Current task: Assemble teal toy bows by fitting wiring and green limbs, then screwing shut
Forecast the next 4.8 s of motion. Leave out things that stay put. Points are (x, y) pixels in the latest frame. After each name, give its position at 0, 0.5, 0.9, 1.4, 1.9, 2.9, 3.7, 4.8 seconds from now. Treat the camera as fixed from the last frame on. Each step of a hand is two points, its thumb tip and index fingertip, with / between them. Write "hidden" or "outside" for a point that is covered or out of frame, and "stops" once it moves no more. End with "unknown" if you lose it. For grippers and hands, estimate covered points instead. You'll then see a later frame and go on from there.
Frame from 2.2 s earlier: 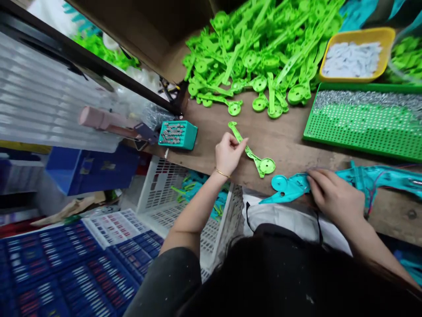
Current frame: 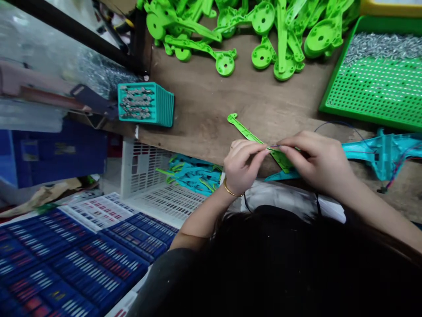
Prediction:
green plastic bow limb: (258, 143) (251, 137) (249, 137) (249, 137) (249, 138) (252, 138) (255, 138) (257, 141)
thin blue wire with LED: (330, 123) (311, 128) (312, 130) (313, 133) (314, 134) (316, 141) (320, 145) hidden
left hand: (268, 150)/(267, 149) (242, 132)/(243, 134) (242, 133)/(242, 133) (240, 134)/(242, 135) (242, 133)/(244, 134) (243, 132)/(244, 133) (241, 139)/(250, 134) (252, 142)/(260, 143)
right hand: (282, 148)/(276, 148) (253, 130)/(255, 129) (251, 135)/(254, 133) (253, 138)/(252, 136) (253, 139)/(252, 137) (258, 154)/(257, 147) (258, 153)/(255, 146) (263, 154)/(257, 151)

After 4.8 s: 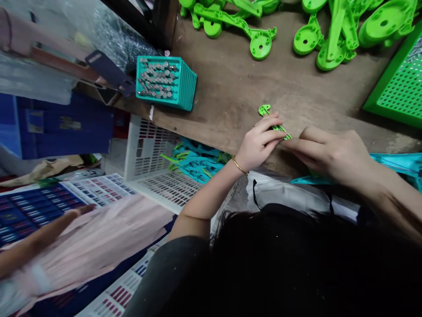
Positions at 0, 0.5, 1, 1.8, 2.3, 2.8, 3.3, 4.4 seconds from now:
green plastic bow limb: (286, 136) (291, 142) (293, 144) (291, 141) (292, 143) (293, 143) (292, 143) (281, 131)
thin blue wire with LED: hidden (376, 142) hidden hidden hidden hidden hidden (360, 154)
left hand: (280, 136)/(287, 138) (281, 134)/(286, 136) (291, 133)/(286, 137) (287, 133)/(286, 136) (286, 133)/(286, 137) (286, 133)/(286, 137) (286, 132)/(285, 137) (296, 155)/(303, 155)
right hand: (295, 150)/(285, 146) (302, 149)/(303, 150) (305, 149)/(305, 149) (302, 150)/(304, 151) (304, 146)/(306, 150) (304, 145)/(307, 151) (300, 147)/(301, 150) (311, 162)/(312, 163)

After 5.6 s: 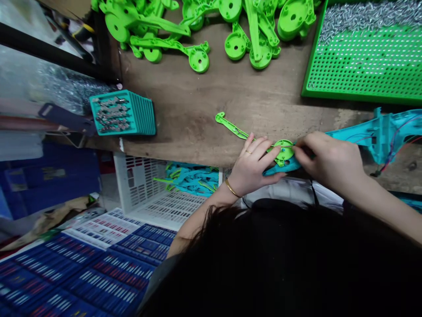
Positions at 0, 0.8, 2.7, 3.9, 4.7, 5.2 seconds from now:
green plastic bow limb: (247, 137) (252, 139) (246, 128) (256, 140) (254, 137) (254, 142)
thin blue wire with LED: (333, 132) hidden hidden (321, 136) hidden hidden
left hand: (285, 176)/(281, 150) (310, 168)/(302, 144) (276, 150)/(273, 127) (217, 118)/(218, 112) (225, 119)/(223, 115) (221, 117)/(219, 114)

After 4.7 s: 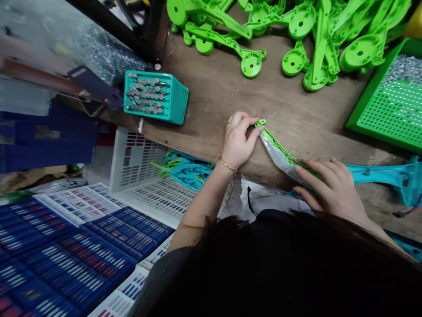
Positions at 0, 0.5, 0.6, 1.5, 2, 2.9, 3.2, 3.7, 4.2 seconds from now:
teal toy bow body: (407, 179) (407, 179) (407, 179) (407, 179) (407, 179) (407, 179) (420, 182) outside outside
green plastic bow limb: (285, 153) (282, 157) (283, 158) (307, 172) hidden hidden hidden hidden hidden
translucent plastic blade: (280, 160) (278, 162) (279, 163) (290, 161) (284, 165) (286, 168) (286, 173) stops
green plastic limb cover: hidden hidden hidden (336, 98) (303, 163) (336, 153) (381, 135) outside hidden
left hand: (261, 129)/(258, 123) (258, 126)/(256, 122) (252, 106)/(249, 97) (304, 162)/(304, 151) (250, 126)/(249, 113) (280, 140)/(265, 124) (296, 161)/(280, 148) (298, 165)/(279, 154) (275, 144)/(258, 140)
right hand: (299, 187)/(295, 169) (298, 178)/(303, 161) (297, 178)/(300, 163) (335, 167)/(328, 136) (309, 188)/(307, 170) (309, 192)/(309, 175) (296, 183)/(300, 169) (298, 176)/(291, 174) (302, 178)/(303, 180)

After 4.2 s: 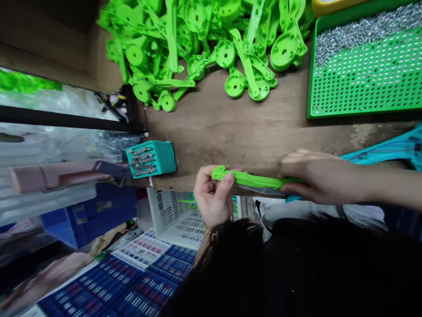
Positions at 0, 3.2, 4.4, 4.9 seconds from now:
teal toy bow body: (410, 145) outside stops
translucent plastic blade: (262, 190) hidden (417, 177) (417, 177)

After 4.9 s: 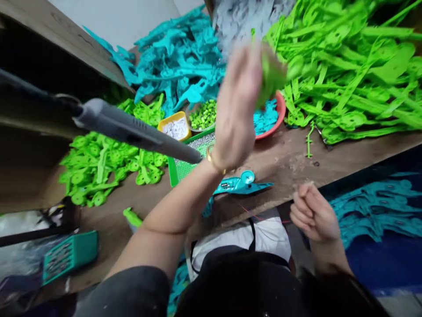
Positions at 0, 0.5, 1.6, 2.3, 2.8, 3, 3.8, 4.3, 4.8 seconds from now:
teal toy bow body: (214, 194) (214, 194) (191, 208) (190, 210) (192, 211) (188, 203) (188, 199) stops
green plastic bow limb: (274, 75) (244, 151) (258, 180) (251, 174) (252, 171) (253, 181) (262, 171) (267, 170) (266, 171)
thin red wire with LED: hidden hidden (260, 210) (259, 205) (264, 228) (270, 215) (265, 169) (267, 168) (266, 172)
left hand: (235, 61)/(275, 75) (247, 188)/(247, 170) (249, 208)/(254, 189) (243, 198)/(244, 183) (260, 211)/(248, 180) (249, 205)/(253, 186) (260, 172)/(259, 165) (263, 180)/(265, 180) (263, 180)/(265, 181)
right hand: (309, 195)/(306, 199) (268, 192)/(267, 193) (262, 215)/(261, 215) (262, 213)/(259, 208) (269, 223)/(275, 219) (273, 213)/(279, 209) (272, 169)/(277, 165) (269, 163)/(274, 167) (268, 174)/(270, 168)

